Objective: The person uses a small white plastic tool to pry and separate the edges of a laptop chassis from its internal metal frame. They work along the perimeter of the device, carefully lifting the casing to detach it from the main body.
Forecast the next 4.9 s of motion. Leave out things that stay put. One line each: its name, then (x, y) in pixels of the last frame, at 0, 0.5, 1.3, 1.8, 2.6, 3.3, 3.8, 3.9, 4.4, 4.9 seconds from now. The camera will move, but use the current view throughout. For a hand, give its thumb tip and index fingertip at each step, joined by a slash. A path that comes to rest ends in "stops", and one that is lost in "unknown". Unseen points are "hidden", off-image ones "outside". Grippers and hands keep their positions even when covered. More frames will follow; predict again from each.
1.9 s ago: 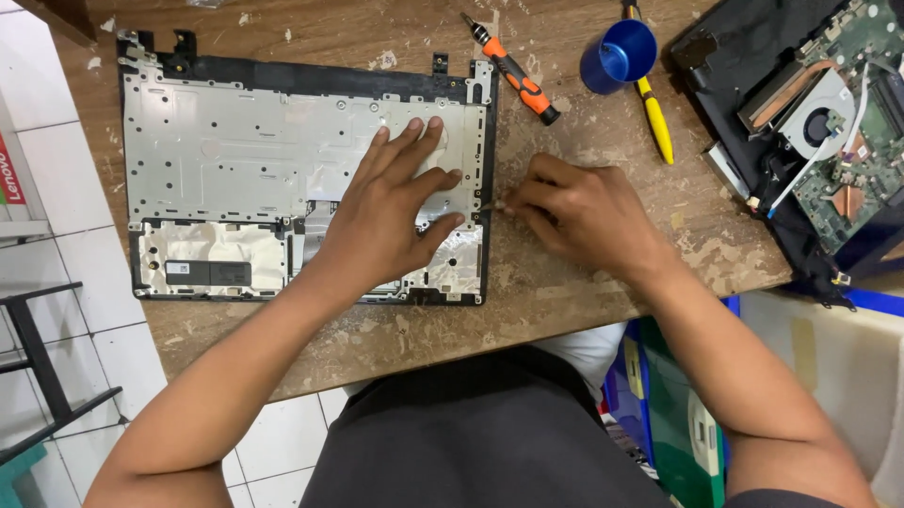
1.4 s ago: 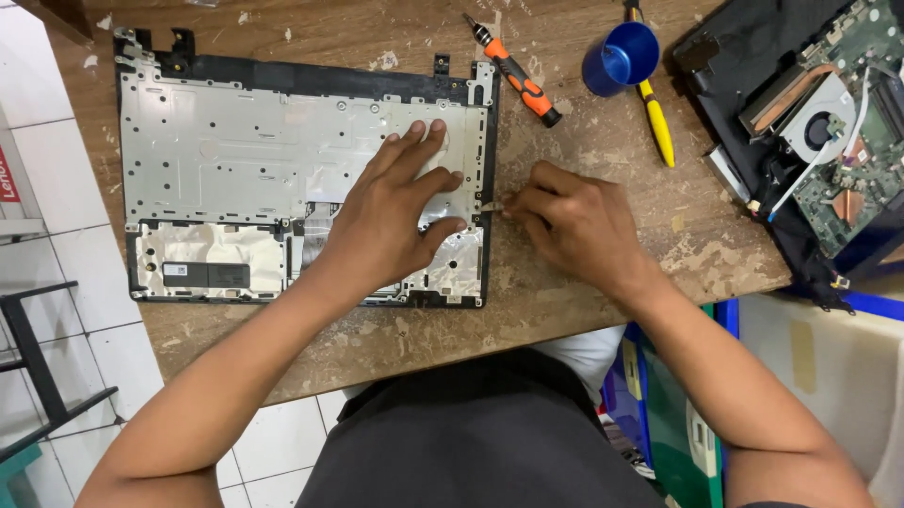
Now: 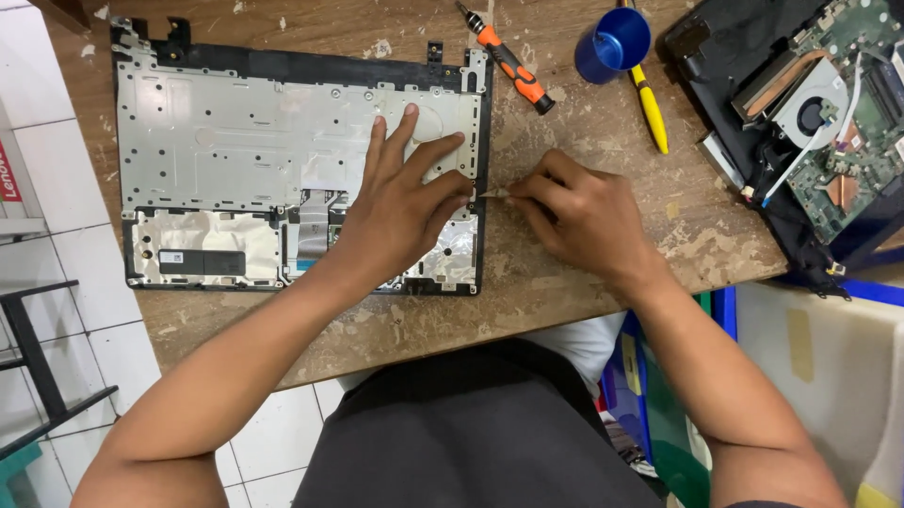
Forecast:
laptop top case with metal plate: (301, 171) (300, 170) (297, 171) (303, 171) (302, 168) (299, 173) (299, 170) (297, 171) (319, 176) (321, 176)
small white pry tool with blade: (501, 195) (496, 197) (485, 190) (491, 193) (483, 200) (477, 206) (501, 200) (498, 218) (515, 199) (520, 182)
left hand: (467, 199)/(468, 194) (468, 192)/(467, 189) (470, 191)/(464, 192) (468, 195)/(466, 183) (464, 202)/(475, 162) (460, 201)/(479, 166) (446, 204)/(473, 174) (444, 222)/(468, 183) (474, 199)/(479, 158) (478, 190)/(476, 170)
right hand: (516, 197)/(520, 199) (508, 202)/(509, 202) (510, 181)/(511, 193) (523, 196)/(514, 197) (512, 199)/(491, 208) (506, 204)/(486, 206) (523, 205)/(514, 200) (516, 222)/(509, 212) (528, 202)/(523, 193) (533, 184)/(526, 177)

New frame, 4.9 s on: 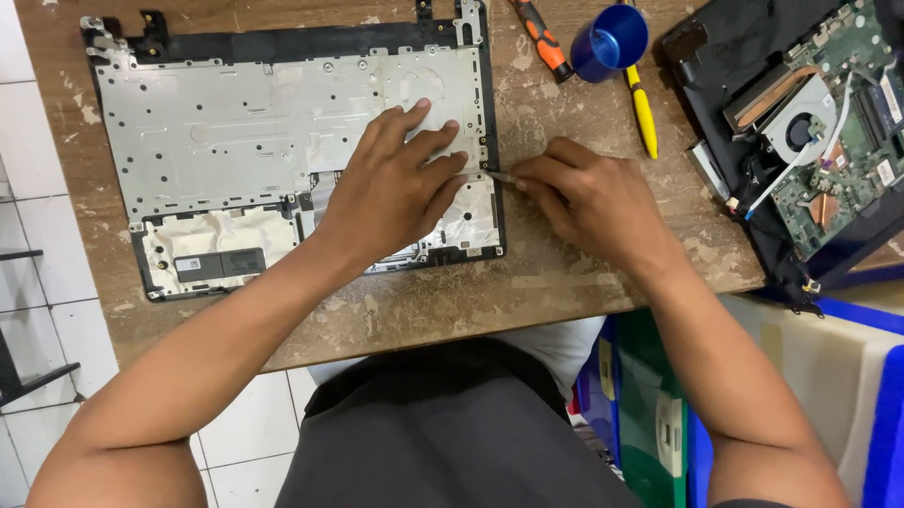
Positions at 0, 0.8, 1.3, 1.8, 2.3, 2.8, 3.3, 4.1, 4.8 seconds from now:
small white pry tool with blade: (507, 178) (499, 173) (497, 175) (531, 180) (535, 177) (488, 173) (477, 177) (506, 191) (503, 185)
left hand: (464, 183)/(463, 162) (464, 161)/(457, 157) (466, 161)/(460, 156) (467, 162)/(461, 155) (467, 161)/(460, 155) (462, 157)/(456, 159) stops
right hand: (521, 181)/(514, 174) (525, 175)/(517, 181) (519, 186)/(516, 188) (485, 182)/(504, 179) (493, 181)/(513, 181) (506, 182)/(494, 178) (494, 184)/(492, 191) (479, 198)/(476, 202) (469, 182)/(485, 184)

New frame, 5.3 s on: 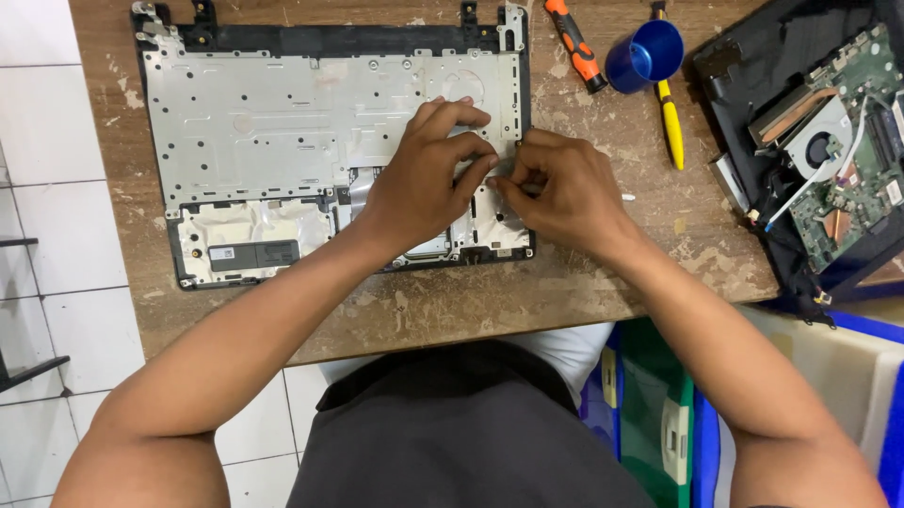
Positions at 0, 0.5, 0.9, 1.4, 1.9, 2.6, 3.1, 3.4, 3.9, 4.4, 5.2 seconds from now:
small white pry tool with blade: (537, 185) (617, 161) (613, 159) (590, 146) (580, 169) (494, 188) (493, 184) (486, 189) (487, 187) (482, 185) (520, 180)
left hand: (492, 159)/(488, 161) (495, 167)/(489, 170) (454, 209)/(462, 165) (469, 199)/(461, 175) (474, 180)/(463, 173) (471, 161)/(460, 161) (470, 160)/(461, 163) (469, 157)/(460, 161) stops
right hand: (505, 186)/(519, 191) (581, 155)/(583, 152) (577, 150)/(579, 154) (568, 146)/(574, 146) (568, 172)/(575, 157) (503, 196)/(502, 181) (500, 196)/(501, 184) (495, 199)/(496, 205) (495, 191)/(502, 190) (504, 188)/(497, 199) (469, 179)/(495, 187)

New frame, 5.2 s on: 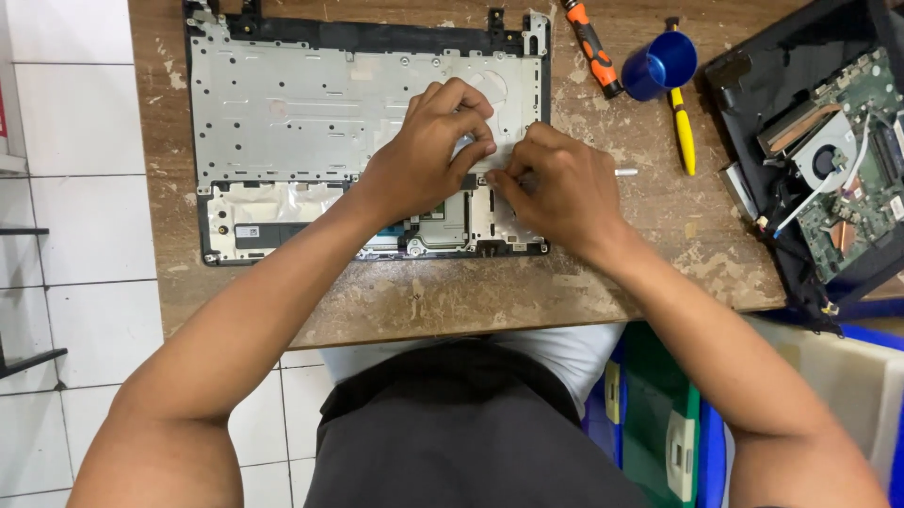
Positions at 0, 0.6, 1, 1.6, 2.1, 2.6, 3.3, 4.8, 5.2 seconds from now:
small white pry tool with blade: (540, 176) (538, 170) (576, 163) (645, 136) (598, 115) (647, 100) (670, 100) (563, 131) (553, 133)
left hand: (491, 144)/(484, 153) (490, 145)/(483, 152) (492, 146)/(482, 151) (491, 140)/(483, 148) (485, 145)/(479, 150) (489, 143)/(484, 149) (488, 149)/(488, 148) (495, 180)/(494, 154) (488, 181)/(503, 149)
right hand: (490, 173)/(514, 182) (491, 173)/(511, 177) (522, 167)/(546, 174) (608, 127)/(602, 122) (586, 132)/(584, 117) (552, 92)/(556, 102) (558, 101)/(567, 98) (544, 131)/(548, 126) (540, 134)/(542, 131)

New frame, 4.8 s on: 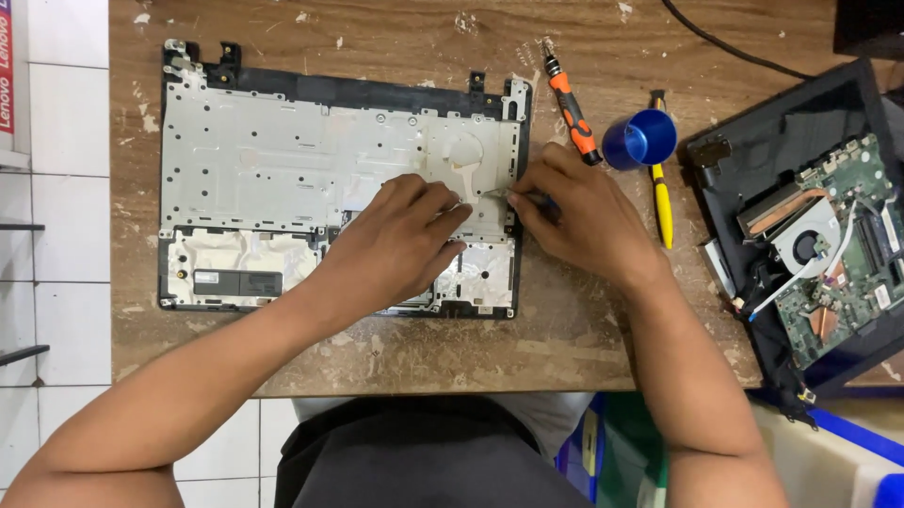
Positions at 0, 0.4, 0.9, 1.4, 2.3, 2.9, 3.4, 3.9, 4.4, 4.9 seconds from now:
small white pry tool with blade: (534, 200) (524, 201) (525, 199) (514, 209) (527, 178) (515, 196) (517, 198) (512, 199) (526, 205) (510, 154)
left hand: (461, 243)/(463, 216) (456, 242)/(474, 212) (452, 246)/(479, 208) (454, 246)/(481, 209) (418, 189)/(433, 155) (399, 202)/(412, 206) (399, 203)/(408, 202) (392, 168)/(383, 108) (212, 87)/(207, 57) (174, 133)/(147, 118)
right hand: (515, 198)/(519, 194) (510, 201)/(512, 198) (511, 206)/(514, 205) (504, 209)/(512, 213) (518, 179)/(514, 176) (500, 193)/(503, 190) (502, 196)/(505, 186) (494, 204)/(501, 191) (500, 218)/(497, 200) (500, 162)/(489, 138)

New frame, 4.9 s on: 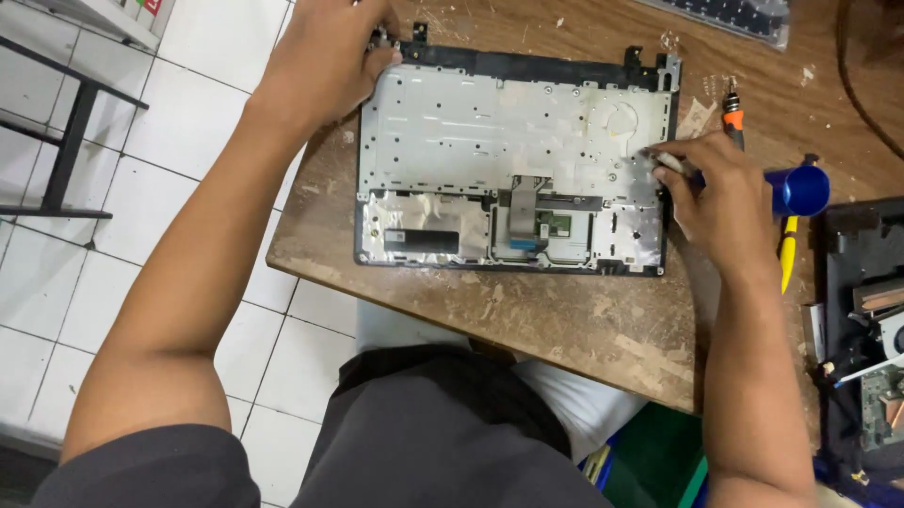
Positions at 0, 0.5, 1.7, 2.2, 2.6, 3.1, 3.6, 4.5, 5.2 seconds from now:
laptop top case with metal plate: (516, 162) (523, 164) (578, 156) (575, 142) (581, 140) (586, 152) (586, 155) (581, 162) (574, 163)
small white pry tool with blade: (674, 164) (662, 107) (682, 165) (677, 150) (683, 146) (624, 210) (580, 211) (584, 195) (580, 198)
left hand: (394, 49)/(386, 29) (371, 123)/(349, 104) (449, 242)/(426, 245) (457, 222)/(431, 220) (462, 206)/(436, 206) (517, 259)/(491, 211) (520, 266)/(514, 213) (539, 209)/(558, 168) (539, 206)/(576, 175)
right hand: (661, 168)/(659, 144) (638, 115)/(649, 96) (650, 158)/(688, 107) (676, 159)/(677, 124) (688, 154)/(683, 119) (600, 219)/(620, 184) (582, 219)/(583, 203) (589, 210)/(588, 197) (582, 211)/(580, 208)

